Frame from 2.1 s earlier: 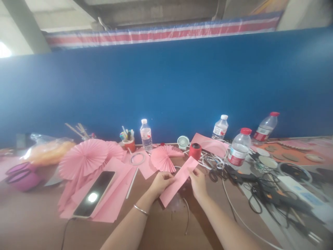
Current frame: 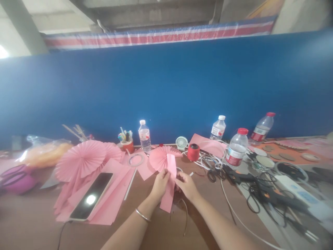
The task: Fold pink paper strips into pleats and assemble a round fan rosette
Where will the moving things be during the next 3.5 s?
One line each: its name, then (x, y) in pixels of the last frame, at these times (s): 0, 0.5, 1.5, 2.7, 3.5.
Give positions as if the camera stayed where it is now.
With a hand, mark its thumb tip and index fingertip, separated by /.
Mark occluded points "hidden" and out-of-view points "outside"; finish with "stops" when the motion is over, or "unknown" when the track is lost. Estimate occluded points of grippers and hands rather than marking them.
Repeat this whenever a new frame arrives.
pink paper strip: (170, 183) (172, 184) (169, 177) (173, 177) (174, 177)
left hand: (170, 173)/(171, 177) (174, 173)/(179, 176) (166, 168)/(174, 165) (173, 173)/(175, 173) (176, 176)/(177, 176)

